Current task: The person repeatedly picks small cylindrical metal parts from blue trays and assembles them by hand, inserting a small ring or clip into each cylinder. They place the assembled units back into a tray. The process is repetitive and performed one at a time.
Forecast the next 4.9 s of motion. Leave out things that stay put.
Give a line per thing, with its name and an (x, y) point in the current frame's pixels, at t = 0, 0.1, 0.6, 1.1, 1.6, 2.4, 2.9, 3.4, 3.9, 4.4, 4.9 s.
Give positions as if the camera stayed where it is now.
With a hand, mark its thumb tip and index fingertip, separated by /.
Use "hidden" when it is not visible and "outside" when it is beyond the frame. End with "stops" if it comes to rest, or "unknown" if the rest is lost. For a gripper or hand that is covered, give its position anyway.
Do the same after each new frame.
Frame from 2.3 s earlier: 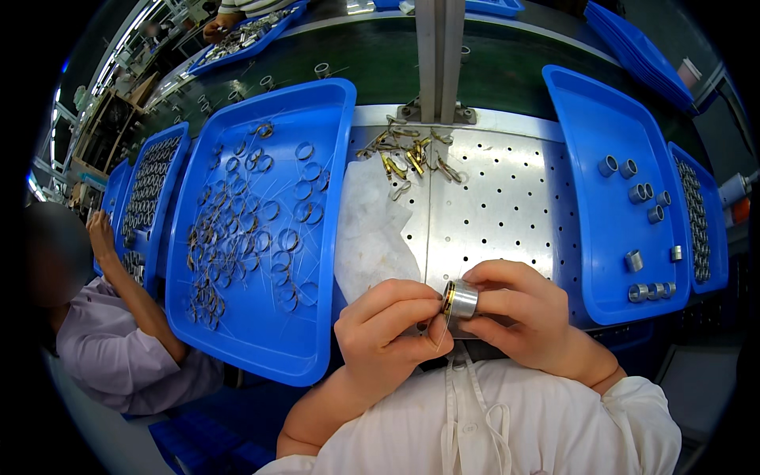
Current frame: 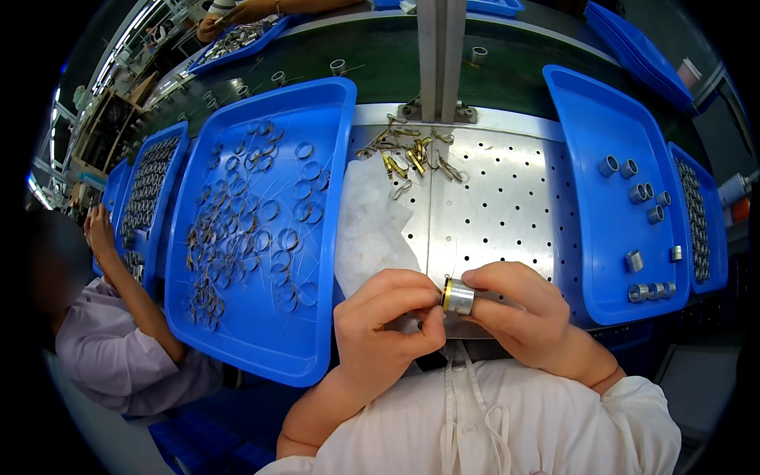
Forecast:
silver cylinder with brass ring and wire spring: (458, 297) (457, 299) (457, 298) (461, 298) (457, 297) (460, 293) (458, 295) (458, 296) (460, 297) (470, 301) (467, 325)
left hand: (436, 311)/(432, 298) (434, 313)/(431, 301) (435, 312)/(434, 301) (436, 312)/(435, 301) (436, 312)/(434, 298) (437, 307)/(435, 295) (437, 310)/(435, 299) (439, 310)/(435, 298) (437, 311)/(434, 300) (448, 321)/(430, 289) (471, 336)/(445, 304)
right hand: (467, 317)/(468, 302) (466, 320)/(468, 304) (467, 320)/(473, 301) (465, 320)/(471, 298) (474, 320)/(473, 299) (467, 320)/(472, 298) (465, 321)/(468, 300) (469, 319)/(473, 300) (468, 317)/(474, 301) (472, 323)/(480, 305) (473, 345)/(474, 327)

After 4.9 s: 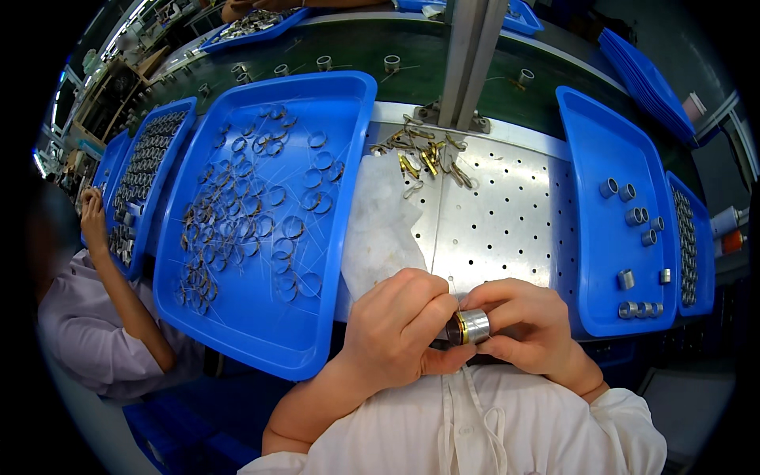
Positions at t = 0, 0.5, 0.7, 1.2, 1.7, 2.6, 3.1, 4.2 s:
silver cylinder with brass ring and wire spring: (471, 327) (477, 332) (483, 326) (474, 320) (469, 326) (465, 306) (467, 311) (477, 307)
small silver cylinder with wire: (525, 77) (525, 77) (525, 77) (525, 77) (525, 77) (543, 81) (548, 72) hidden
left hand: (473, 337)/(452, 303) (490, 343)/(453, 316) (484, 336)/(461, 303) (462, 343)/(462, 297) (453, 348)/(453, 305) (453, 318)/(460, 301) (457, 328)/(462, 310) (463, 321)/(470, 306)
right hand: (475, 347)/(478, 329) (483, 361)/(483, 340) (479, 348)/(490, 331) (471, 343)/(481, 323) (468, 343)/(475, 327) (550, 92)/(545, 76) (549, 84)/(548, 80) (501, 77)/(498, 74)

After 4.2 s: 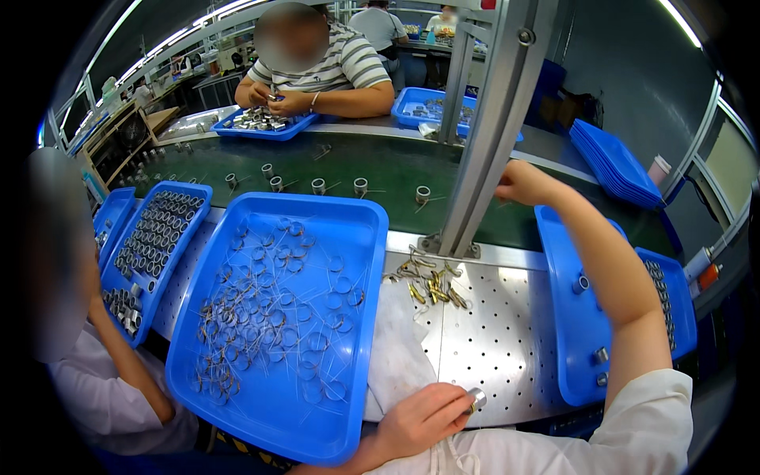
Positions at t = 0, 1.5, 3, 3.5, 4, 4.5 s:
silver cylinder with brass ring and wire spring: (475, 399) (425, 385) hidden hidden (450, 391) (471, 392)
small silver cylinder with wire: hidden (665, 237) (681, 341) hidden hidden hidden
small silver cylinder with wire: (423, 195) (672, 240) (680, 341) hidden hidden hidden
small silver cylinder with wire: (360, 186) hidden (677, 344) hidden hidden hidden
small silver cylinder with wire: (318, 186) (318, 186) (318, 186) (318, 186) (318, 186) (340, 178)
left hand: (464, 411)/(470, 399) (418, 401)/(417, 382) (413, 392)/(407, 372) (414, 396)/(405, 374) (446, 401)/(448, 388) (462, 407)/(466, 389)
right hand: (489, 201)/(486, 197) (658, 245)/(658, 237) (673, 346)/(673, 337) (675, 339)/(677, 330) (567, 323)/(562, 313) (343, 189)/(342, 186)

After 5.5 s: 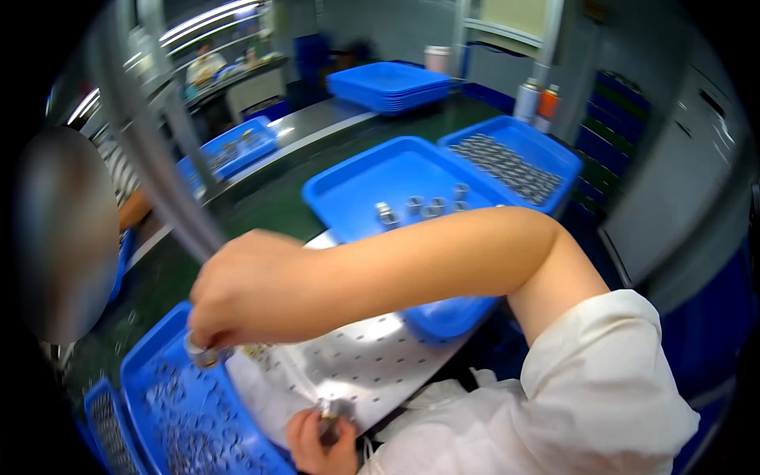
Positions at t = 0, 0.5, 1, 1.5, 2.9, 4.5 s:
silver cylinder with brass ring and wire spring: (328, 411) hidden hidden hidden (358, 393) (302, 415)
small silver cylinder with wire: (202, 351) (557, 167) (544, 181) (544, 183) hidden hidden
small silver cylinder with wire: (197, 346) (551, 156) (539, 172) (537, 176) hidden hidden
small silver cylinder with wire: hidden hidden hidden hidden (147, 303) (469, 187)
left hand: (341, 419)/(318, 414) (325, 421)/(303, 412) (320, 420)/(295, 410) (320, 422)/(297, 412) (364, 409)/(353, 398) (319, 422)/(289, 415)
right hand: (232, 333)/(220, 336) (555, 162)/(554, 157) (543, 177)/(542, 173) (542, 179)/(539, 175) (147, 305)/(139, 296) (479, 191)/(472, 186)

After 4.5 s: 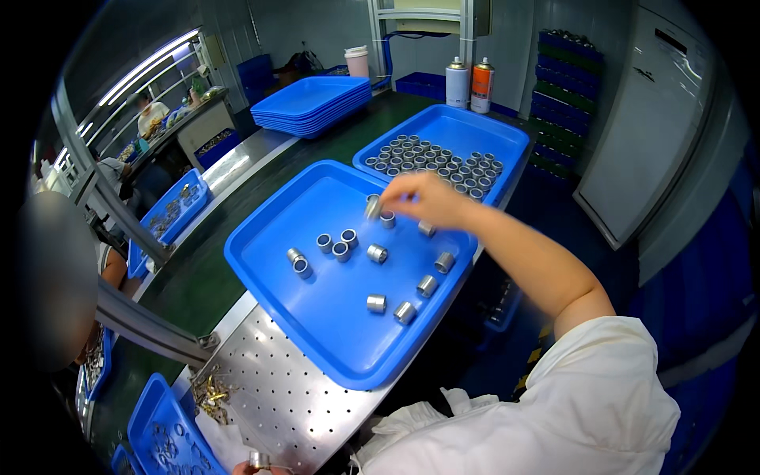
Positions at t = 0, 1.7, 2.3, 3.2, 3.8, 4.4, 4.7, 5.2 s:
silver cylinder with brass ring and wire spring: (259, 461) (283, 446) (291, 451) (301, 454) (292, 450) (302, 455) (302, 456) (296, 454)
small silver cylinder with wire: (373, 208) (389, 217) stops
left hand: (277, 465)/(247, 462) (300, 457)/(259, 449) (304, 465)/(273, 447) (316, 469)/(282, 452) (307, 468)/(278, 445) (319, 468)/(287, 451) (320, 469)/(287, 453) (314, 468)/(276, 449)
right hand: (391, 206)/(384, 201) (298, 449)/(271, 427) (311, 453)/(278, 442) (315, 459)/(286, 445) (308, 452)/(283, 450) (317, 459)/(285, 449) (315, 459)/(284, 448) (315, 453)/(285, 450)

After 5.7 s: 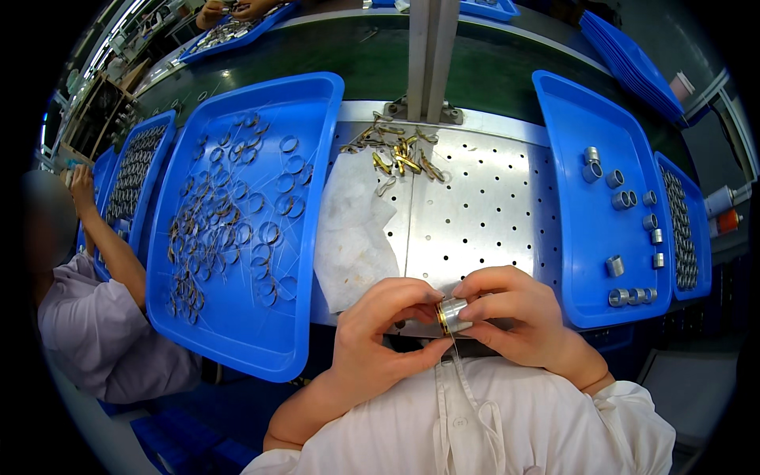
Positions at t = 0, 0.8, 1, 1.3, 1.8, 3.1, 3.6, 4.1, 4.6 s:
silver cylinder with brass ring and wire spring: (454, 315) (454, 328) (452, 326) (451, 322) (462, 312) (456, 301) (460, 300) (458, 304) (461, 295)
left hand: (446, 339)/(438, 293) (446, 349)/(442, 305) (443, 349)/(439, 308) (442, 344)/(435, 305) (437, 328)/(431, 300) (429, 317)/(426, 304) (430, 320)/(425, 308) (435, 320)/(428, 308) (433, 315)/(432, 299)
right hand: (463, 328)/(461, 311) (460, 340)/(457, 319) (458, 337)/(454, 317) (455, 335)/(453, 312) (456, 330)/(467, 293) (459, 318)/(460, 302) stops

